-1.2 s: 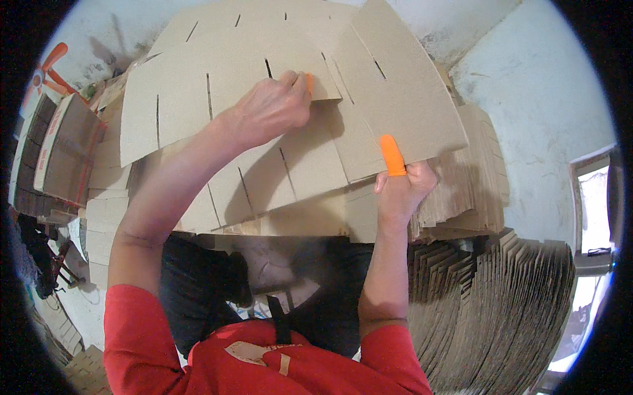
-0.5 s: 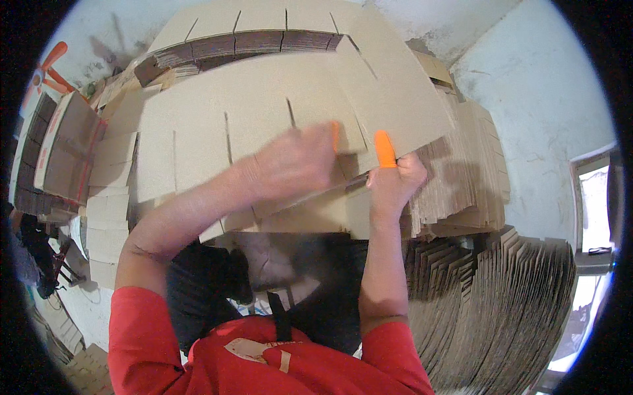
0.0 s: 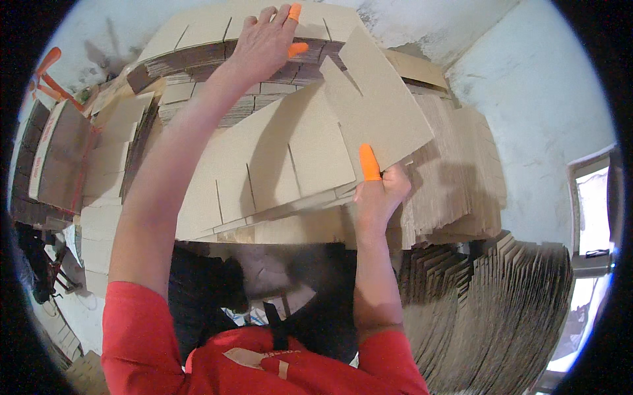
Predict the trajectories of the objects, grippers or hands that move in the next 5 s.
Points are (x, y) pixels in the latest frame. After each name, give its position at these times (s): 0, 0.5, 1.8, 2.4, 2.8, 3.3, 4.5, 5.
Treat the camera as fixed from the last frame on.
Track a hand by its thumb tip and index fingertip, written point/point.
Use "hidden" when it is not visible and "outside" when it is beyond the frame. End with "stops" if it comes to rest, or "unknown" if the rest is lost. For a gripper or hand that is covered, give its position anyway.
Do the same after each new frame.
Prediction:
slotted cardboard divider assembly: (321, 138) (318, 141) (318, 142) (310, 142) (320, 144) (316, 157) (271, 194) (202, 215)
long slotted cardboard strip: (267, 153) (267, 153) (267, 153) (267, 153) (267, 153) (267, 153) (248, 187) (165, 211)
long slotted cardboard strip: (247, 24) (240, 25) (222, 42) (220, 43) (206, 35) (223, 77) (255, 152) (176, 177)
left hand: (303, 42)/(299, 17) (287, 30)/(302, 20) (279, 48)/(297, 30) (273, 51)/(280, 40) (272, 48)/(296, 30) (285, 81)/(292, 65) (170, 220)/(179, 189) (144, 239)/(104, 222)
right hand: (365, 151)/(366, 162) (363, 153)/(364, 159) (365, 153)/(365, 168) (356, 154)/(361, 154) (366, 154)/(368, 157) (350, 159)/(358, 154) (332, 115)/(339, 111) (263, 234)/(284, 206)

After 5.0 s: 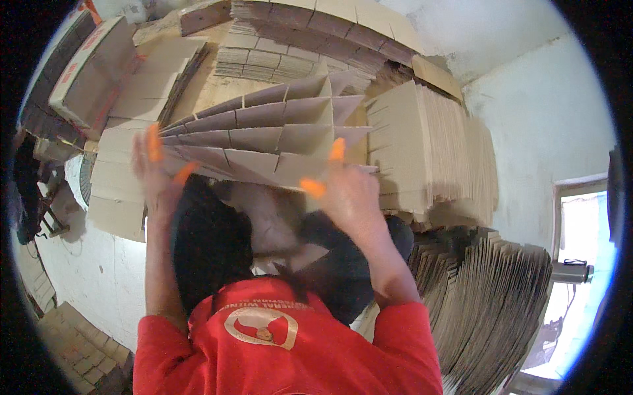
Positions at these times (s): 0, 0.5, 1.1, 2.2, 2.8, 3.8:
slotted cardboard divider assembly: (272, 140) (285, 128) (284, 128) (257, 124) (253, 126) (253, 128)
long slotted cardboard strip: (262, 117) (278, 103) (276, 93) (255, 98) stops
long slotted cardboard strip: (259, 99) (271, 83) (273, 73) (251, 71) (251, 71) (232, 80)
short slotted cardboard sheet: (394, 143) (394, 143) (394, 143) (378, 101) (365, 113) (348, 109)
left hand: (185, 160)/(153, 127) (154, 134)/(164, 123) (148, 99)/(163, 91) (292, 147)/(294, 134) (290, 126)/(287, 112) (259, 73)/(260, 64)
right hand: (324, 169)/(345, 150) (389, 166)/(382, 138) (422, 163)/(434, 154) (435, 126)/(446, 94) (409, 128)/(419, 98) (397, 131)/(400, 97)

